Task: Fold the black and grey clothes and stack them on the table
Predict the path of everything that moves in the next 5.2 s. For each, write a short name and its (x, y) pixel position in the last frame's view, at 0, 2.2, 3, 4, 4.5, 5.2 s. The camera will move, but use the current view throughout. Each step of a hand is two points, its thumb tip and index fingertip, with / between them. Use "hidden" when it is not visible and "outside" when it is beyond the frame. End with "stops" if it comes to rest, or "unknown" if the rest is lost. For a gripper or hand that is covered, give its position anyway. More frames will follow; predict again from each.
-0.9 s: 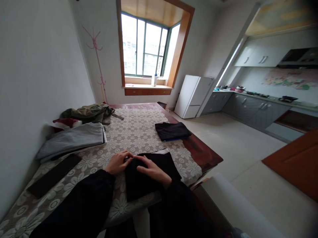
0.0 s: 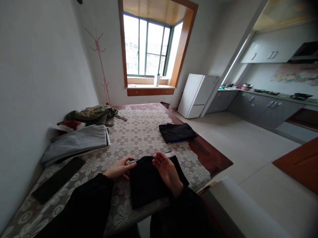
folded black garment: (154, 180) (157, 176) (166, 128) (174, 126) (176, 129) (176, 130)

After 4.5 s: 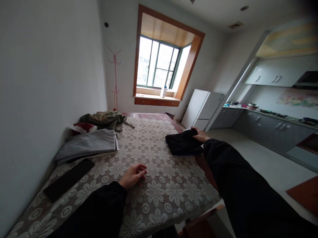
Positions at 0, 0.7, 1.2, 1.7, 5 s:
folded black garment: (183, 141) (191, 141) stops
grey T-shirt: (88, 144) (88, 144) (88, 144) (88, 144) (116, 159)
right hand: (194, 137)/(190, 127) (182, 138)/(183, 133) (175, 141)/(175, 136) (171, 142)/(171, 136) (86, 176)/(99, 158)

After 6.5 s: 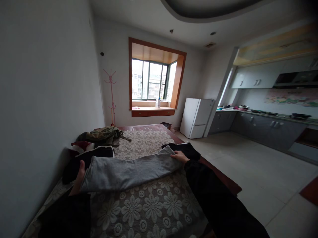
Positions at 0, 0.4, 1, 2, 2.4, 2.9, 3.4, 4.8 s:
grey T-shirt: (132, 172) (135, 167) (139, 167) (140, 167) (142, 167) (140, 169) (142, 188) (144, 188)
right hand: (170, 155)/(171, 155) (174, 152)/(172, 149) (170, 152)/(168, 148) (172, 153)/(171, 149) (171, 151)/(169, 150) (190, 165)/(189, 164) (179, 157)/(179, 156) (176, 149)/(173, 148)

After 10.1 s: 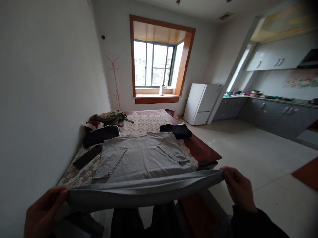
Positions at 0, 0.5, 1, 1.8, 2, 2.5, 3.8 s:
grey T-shirt: (144, 169) (143, 164) (143, 156) (141, 157) (142, 157) (141, 157) (141, 154)
right hand: (221, 172)/(219, 169) (182, 143)/(182, 144) (174, 129)/(174, 130) (172, 130)/(171, 130) (171, 130)/(171, 130) (171, 130)/(171, 130) (186, 155)/(187, 156)

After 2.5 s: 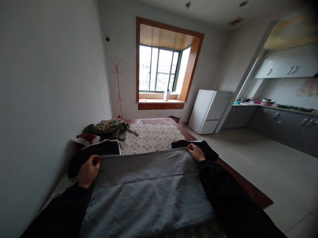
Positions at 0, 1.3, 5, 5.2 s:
grey T-shirt: (148, 190) (151, 192) outside outside
left hand: (101, 159)/(101, 159) (89, 212)/(85, 204) unknown
right hand: (187, 148)/(187, 148) (220, 199)/(219, 197) outside/(282, 235) (285, 236)/(271, 222)

